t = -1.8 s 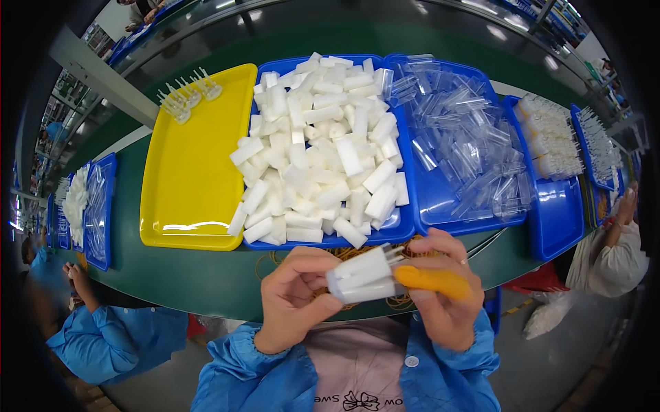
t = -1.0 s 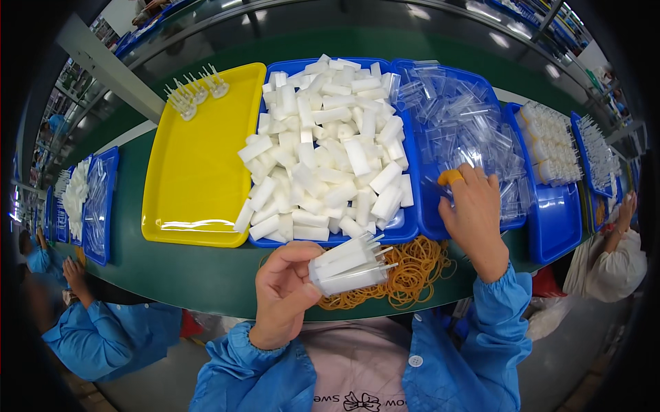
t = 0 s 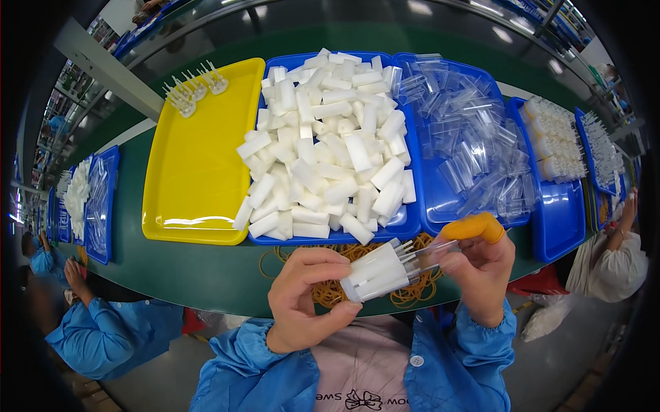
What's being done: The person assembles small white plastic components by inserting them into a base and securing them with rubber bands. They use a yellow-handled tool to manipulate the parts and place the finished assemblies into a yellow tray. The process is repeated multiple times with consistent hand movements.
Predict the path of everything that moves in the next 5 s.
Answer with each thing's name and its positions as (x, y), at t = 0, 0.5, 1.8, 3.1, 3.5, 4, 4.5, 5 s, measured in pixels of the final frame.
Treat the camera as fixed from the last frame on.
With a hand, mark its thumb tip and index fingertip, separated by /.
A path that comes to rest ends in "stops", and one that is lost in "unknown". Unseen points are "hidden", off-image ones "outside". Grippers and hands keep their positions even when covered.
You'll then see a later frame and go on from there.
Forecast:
white foam and plastic cylindrical assembly: (375, 273) (383, 278) (392, 308) (287, 283) (292, 287) (351, 333) (362, 348) (329, 321)
clear plastic divider: (431, 255) (428, 267) (407, 304) hidden hidden hidden hidden hidden
yellow rubber band: hidden hidden hidden hidden (455, 247) (403, 307) (390, 319) (379, 340)
left hand: (357, 304)/(347, 266) (364, 305)/(384, 281) (388, 320)/(395, 248) (298, 305)/(311, 245) (307, 300)/(315, 255) (384, 328)/(375, 287) (375, 318)/(383, 311) (364, 346)/(365, 275)
right hand: (437, 259)/(447, 230) (435, 271)/(446, 245) (426, 305)/(435, 267) (471, 252)/(477, 244) (463, 247)/(467, 247) (415, 304)/(426, 294) (395, 319)/(401, 307) (394, 346)/(394, 339)

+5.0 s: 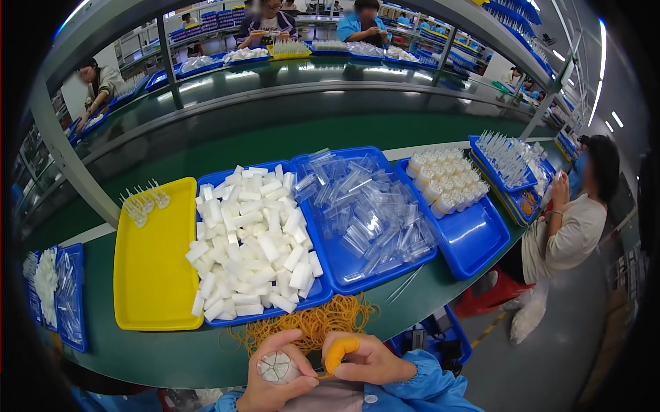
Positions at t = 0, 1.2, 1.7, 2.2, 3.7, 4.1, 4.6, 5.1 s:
white foam and plastic cylindrical assembly: (277, 368) (265, 356) (257, 351) (262, 348) (327, 358) (279, 357) (299, 370) (315, 369)
yellow rubber band: (321, 375) hidden (304, 371) (305, 358) hidden (332, 374) (310, 357) hidden
left hand: (313, 384)/(293, 329) (300, 360)/(267, 316) (287, 356)/(268, 313) (293, 354)/(277, 316) (344, 373)/(347, 328) (317, 380)/(297, 354) (316, 359)/(300, 330) (323, 367)/(309, 320)
right hand: (333, 376)/(332, 371) (320, 381)/(321, 379) (330, 385)/(332, 380) (331, 354)/(316, 353) (335, 406)/(320, 391) (361, 395)/(364, 380) (335, 369)/(311, 336) (315, 383)/(312, 358)

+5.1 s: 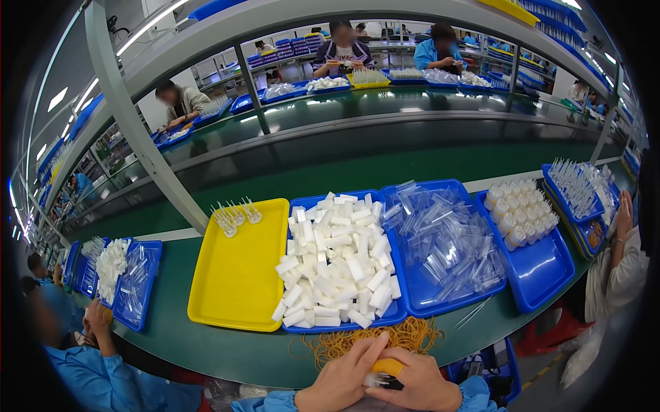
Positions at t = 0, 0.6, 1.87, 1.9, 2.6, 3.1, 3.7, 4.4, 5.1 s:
white foam and plastic cylindrical assembly: (375, 379) (389, 381) (339, 353) (342, 355) (378, 366) (378, 365) (376, 368) (373, 367) (362, 363)
yellow rubber band: hidden hidden (339, 351) (340, 352) (372, 372) (373, 367) (372, 370) (373, 373) (356, 368)
metal tweezers: (473, 313) (473, 313) (500, 343) (502, 342) (462, 333) (435, 335) (436, 337) (437, 332) (402, 340)
left hand: (382, 380)/(381, 334) (397, 385)/(391, 334) (332, 355)/(341, 324) (333, 356)/(343, 326) (386, 382)/(388, 346) (393, 381)/(387, 341) (390, 383)/(384, 343) (367, 366)/(393, 355) (373, 376)/(369, 343)
right hand: (371, 392)/(375, 368) (370, 395)/(381, 360) (488, 349)/(493, 341) (491, 346)/(495, 339) (453, 339)/(443, 339) (413, 348)/(406, 345) (426, 345)/(418, 345) (426, 340)/(417, 339) (382, 350)/(384, 345)

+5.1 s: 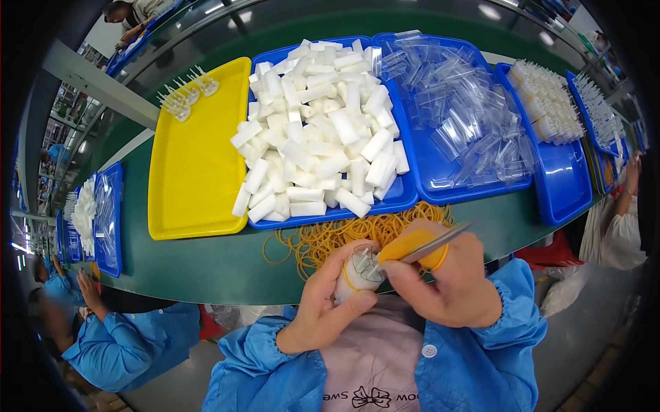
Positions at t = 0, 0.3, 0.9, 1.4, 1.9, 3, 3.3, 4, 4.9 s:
white foam and plastic cylindrical assembly: (359, 277) (364, 282) (368, 290) (367, 287) (364, 289) (373, 302) (375, 296) (382, 291) (371, 291)
yellow rubber band: (351, 284) (364, 291) (369, 295) (367, 297) (361, 298) (370, 309) (372, 299) (379, 298) (367, 296)
metal tweezers: (423, 249) (448, 208) (445, 202) (435, 208) (444, 236) (455, 217) (461, 229) (448, 226) (436, 230)
left hand: (375, 298)/(366, 244) (362, 292)/(385, 254) (349, 281)/(395, 269) (348, 287)/(389, 260) (346, 284)/(386, 267) (370, 270)/(413, 282) (358, 255)/(408, 271) (361, 265)/(404, 262) (353, 254)/(398, 273)
right hand: (390, 265)/(393, 254) (418, 235)/(406, 234) (422, 227)/(409, 224) (414, 228)/(405, 232) (404, 266)/(401, 259) (436, 235)/(421, 237) (427, 260)/(417, 257) (421, 255)/(413, 252) (406, 259)/(402, 254)

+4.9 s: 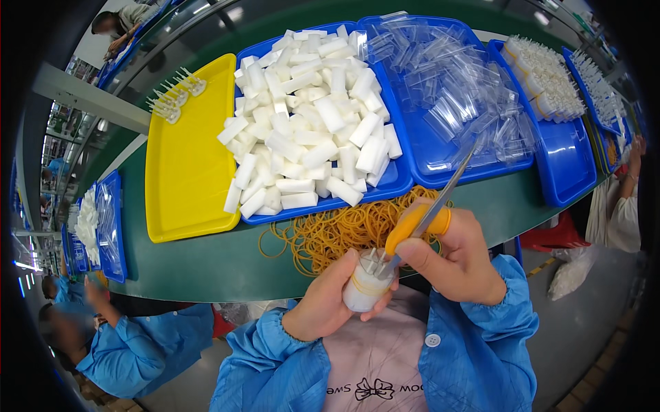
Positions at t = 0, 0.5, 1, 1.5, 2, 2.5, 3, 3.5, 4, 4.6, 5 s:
white foam and plastic cylindrical assembly: (368, 282) (366, 280) (363, 281) (354, 270) (369, 259) (385, 270) (391, 269) (391, 273) (391, 266) (388, 266) (384, 267)
yellow rubber band: (365, 287) (361, 288) (359, 289) (353, 276) (368, 255) (384, 266) (391, 263) (392, 267) (391, 260) (389, 259) (385, 262)
metal tweezers: (429, 216) (441, 209) (448, 229) (517, 207) (501, 196) stops
left hand: (348, 244)/(396, 262) (346, 238)/(393, 249) (346, 239)/(383, 250) (320, 226)/(377, 230) (355, 265)/(378, 220) (374, 269)/(398, 239) (374, 263)/(401, 240) (381, 280)/(407, 235) (379, 267)/(407, 235) (372, 266)/(403, 234) (379, 272)/(392, 223)
right hand: (400, 248)/(396, 243) (419, 230)/(411, 230) (404, 254)/(406, 241) (491, 207)/(494, 195) (498, 212)/(510, 188) (389, 303)/(393, 240) (391, 307)/(397, 235) (387, 308)/(395, 237) (386, 301)/(393, 233) stops

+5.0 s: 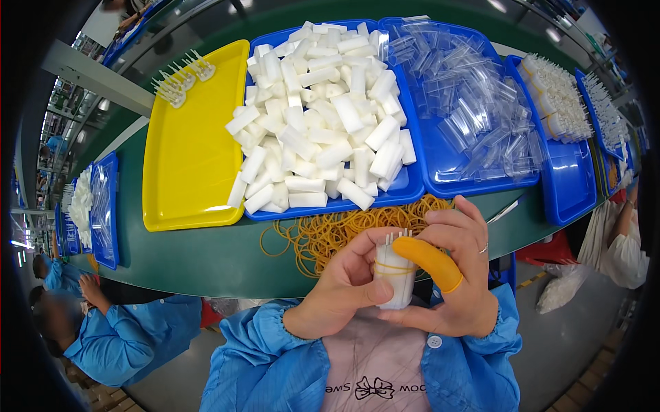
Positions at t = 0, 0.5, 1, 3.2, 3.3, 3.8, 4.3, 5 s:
white foam and plastic cylindrical assembly: (394, 275) (383, 276) (585, 158) (595, 153) stops
yellow rubber band: (394, 270) (385, 291) hidden hidden hidden hidden hidden hidden
white pronged plastic base: (176, 99) (176, 99) (176, 99) (176, 99) (176, 99) (176, 99) (164, 86) (182, 137)
left hand: (389, 280)/(400, 230) (387, 306)/(380, 240) (355, 272)/(347, 234) (164, 120)/(161, 105) (182, 106)/(180, 92) (187, 94)/(186, 89) (181, 98)/(180, 90) (190, 147)/(187, 133)
right hand: (388, 309)/(403, 246) (418, 328)/(427, 214) (593, 161)/(594, 152) unknown

